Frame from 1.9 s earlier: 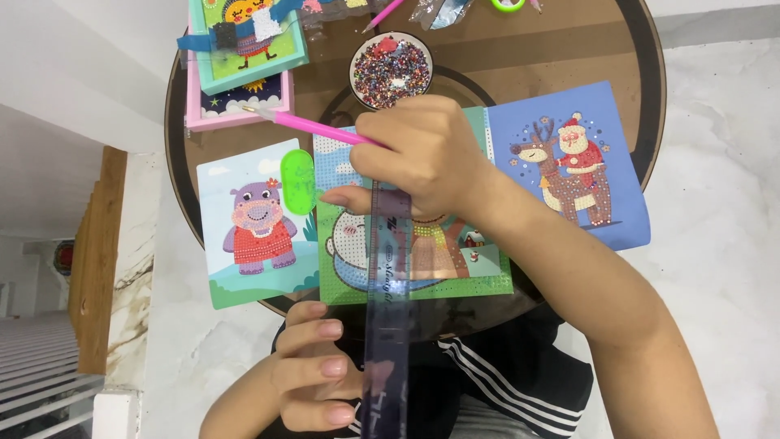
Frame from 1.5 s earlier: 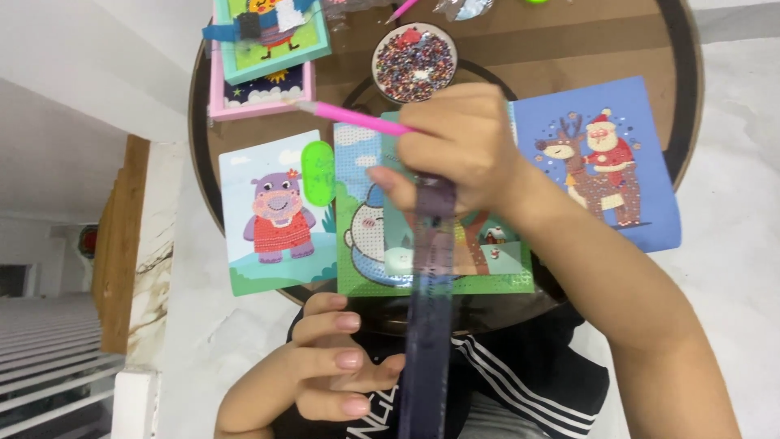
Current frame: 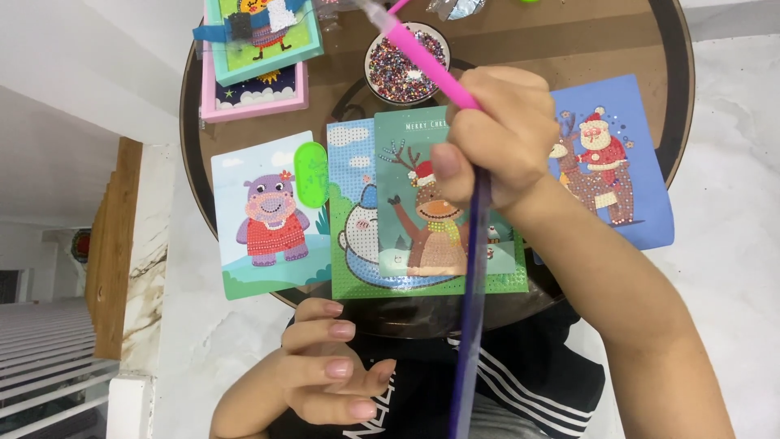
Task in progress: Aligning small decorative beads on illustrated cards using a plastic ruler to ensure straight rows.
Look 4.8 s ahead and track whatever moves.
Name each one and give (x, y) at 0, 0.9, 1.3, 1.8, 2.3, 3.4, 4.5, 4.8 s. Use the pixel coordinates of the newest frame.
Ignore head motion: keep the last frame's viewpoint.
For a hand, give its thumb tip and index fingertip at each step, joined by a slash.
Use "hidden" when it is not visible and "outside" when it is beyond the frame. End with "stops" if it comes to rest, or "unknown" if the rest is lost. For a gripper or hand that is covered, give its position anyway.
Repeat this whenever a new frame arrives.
translucent purple ruler: (470, 315) (445, 310) (475, 302) (449, 301) (466, 301) (452, 303) (458, 304) (469, 301)
pink diamond painting pen: (427, 63) (411, 58) (453, 41) (414, 48) (429, 47) (355, 98) (361, 83) (382, 70)
left hand: (390, 367)/(363, 405) (383, 361)/(359, 397) (385, 360)/(360, 396) (384, 360)/(362, 393) (385, 359)/(362, 393) (384, 358)/(378, 390) stops
right hand: (446, 144)/(481, 152) (428, 142)/(465, 148) (455, 128)/(486, 137) (419, 130)/(466, 140) (437, 142)/(469, 143) (389, 152)/(432, 150) (397, 151)/(441, 149) (423, 143)/(458, 147)

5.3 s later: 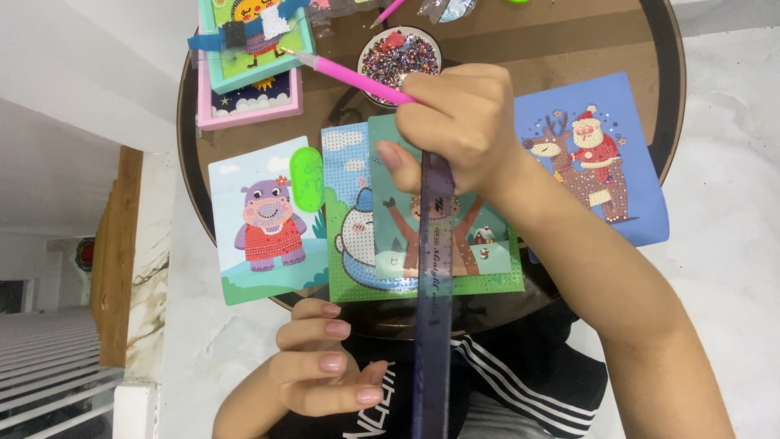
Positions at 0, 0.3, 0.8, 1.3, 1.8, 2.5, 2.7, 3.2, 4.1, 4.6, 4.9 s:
translucent purple ruler: (434, 302) (454, 298) (454, 298) (425, 298) (467, 300) (433, 297) (430, 297) (470, 297) (346, 222) (370, 212) (365, 219)
pink diamond painting pen: (353, 79) (373, 53) (374, 60) (361, 62) (375, 66) (359, 68) (361, 63) (383, 57) outside outside outside
left hand: (381, 366)/(373, 392) (380, 365)/(374, 390) (381, 365)/(374, 390) (382, 361)/(374, 390) (383, 363)/(373, 389) (385, 362)/(375, 388) (383, 361)/(376, 388) (383, 362)/(376, 390) (320, 295)/(277, 260) (328, 302)/(311, 257) (329, 314)/(313, 261)
right hand: (384, 132)/(437, 142) (413, 123)/(448, 136) (415, 130)/(454, 139) (392, 121)/(440, 136) (429, 134)/(466, 150) (393, 133)/(439, 141) (393, 129)/(441, 136) (432, 116)/(463, 139) (429, 12)/(469, 54) outside/(500, 47) (435, 23)/(480, 62)

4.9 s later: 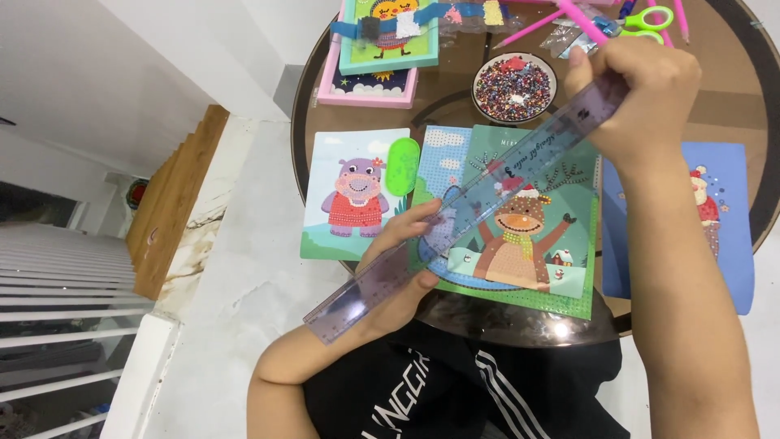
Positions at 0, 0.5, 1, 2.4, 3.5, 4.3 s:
translucent purple ruler: (467, 207) (470, 216) (373, 273) (482, 219) (462, 239) (451, 241)
pink diamond painting pen: (583, 22) (585, 16) (568, 15) (476, 66) (558, 41) (583, 41)
left hand: (431, 276)/(426, 226) (450, 291)/(430, 229) (369, 293)/(258, 306) (507, 213)/(541, 189) (458, 238)/(517, 211) (471, 242)/(509, 213)
right hand: (573, 55)/(605, 98) (560, 53)/(597, 94) (489, 105)/(539, 22) (455, 134)/(486, 73) (505, 87)/(535, 32) (527, 77)/(548, 29)

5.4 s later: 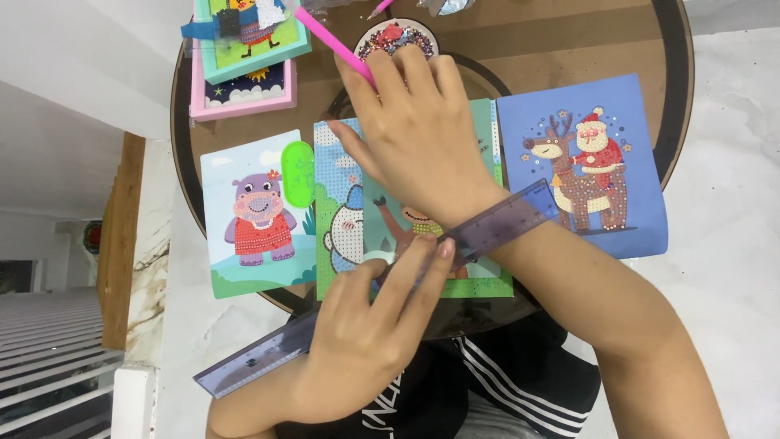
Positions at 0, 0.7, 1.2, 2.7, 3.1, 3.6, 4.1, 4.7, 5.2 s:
translucent purple ruler: (380, 290) (393, 298) (391, 305) (385, 321) (383, 322) (380, 325) (376, 328) (371, 330) (370, 331)
pink diamond painting pen: (333, 43) (332, 44) (337, 43) (359, 37) (364, 35) (381, 28) (396, 21) (404, 21) (409, 20)
left hand: (415, 270)/(445, 244) (397, 278)/(459, 249) (399, 284)/(458, 252) (399, 294)/(455, 264) (391, 297)/(456, 266) (392, 296)/(453, 267) (394, 296)/(450, 271) (393, 299)/(447, 273) (397, 302)/(448, 275)
right hand: (328, 120)/(351, 61) (329, 123)/(345, 58) (328, 119)/(344, 53) (343, 102)/(359, 68) (345, 99)/(362, 66) (354, 90)/(369, 55) (363, 79)/(378, 46) (368, 75)/(386, 52) (371, 72)/(388, 43)

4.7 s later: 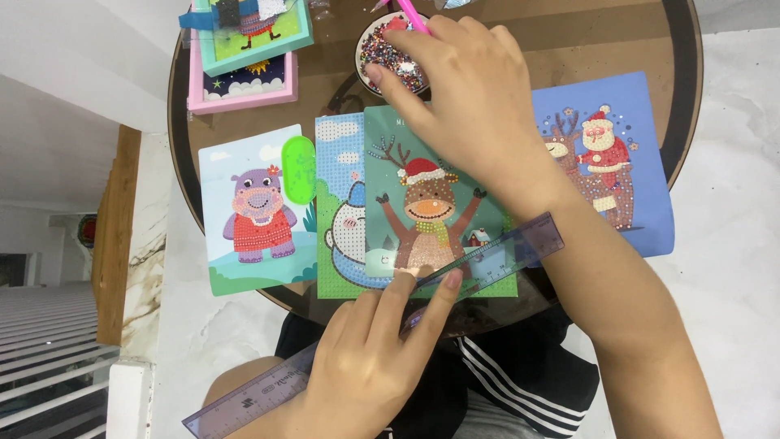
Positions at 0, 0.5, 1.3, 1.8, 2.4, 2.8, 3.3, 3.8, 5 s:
translucent purple ruler: (375, 330) (374, 331) (373, 332) (372, 334) (366, 335) (365, 336) (360, 304) (320, 256) (309, 277)
pink diamond painting pen: (412, 13) (417, 12) (421, 10) (426, 9) (423, 8) (421, 7) (336, 63) (282, 146) (280, 153)
left hand: (398, 299)/(454, 273) (402, 302)/(455, 275) (400, 304)/(455, 277) (404, 305)/(456, 278) (404, 305)/(453, 278) (402, 305)/(453, 278) (364, 292)/(415, 262) (338, 247)/(361, 211) (322, 272)/(356, 217)
right hand: (373, 68)/(392, 45) (376, 66)/(394, 36) (379, 64)/(394, 43) (382, 60)/(395, 36) (381, 62)/(395, 37) (381, 61)/(394, 36) (373, 96)/(343, 77) (344, 177)/(296, 151) (352, 179)/(291, 158)

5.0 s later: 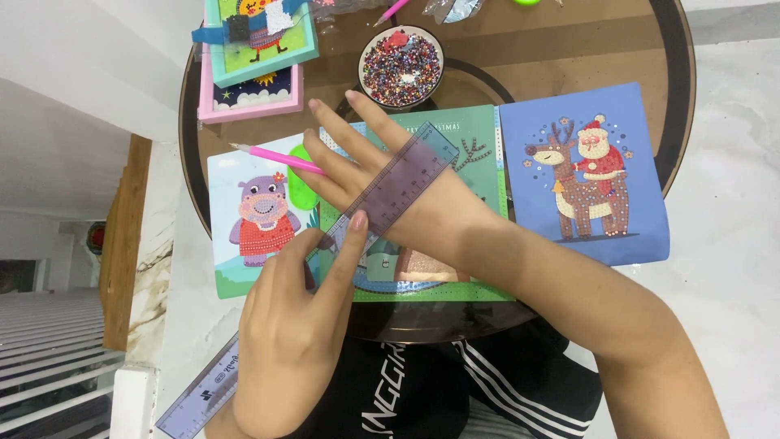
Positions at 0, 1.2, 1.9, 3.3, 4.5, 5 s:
translucent purple ruler: (312, 278) (304, 295) (294, 309) (297, 292) (302, 297) (304, 294)
pink diamond painting pen: (286, 160) (299, 125) (305, 119) (285, 155) (285, 157) (294, 138)
left hand: (325, 274)/(358, 221) (333, 290)/(354, 240) (325, 305)/(346, 250) (325, 279)/(348, 235) (329, 281)/(354, 239) (328, 285)/(354, 239)
right hand: (355, 185)/(297, 164) (370, 141)/(311, 130) (337, 126)/(285, 105) (358, 166)/(303, 158) (348, 163)/(314, 161) (361, 138)/(301, 133)

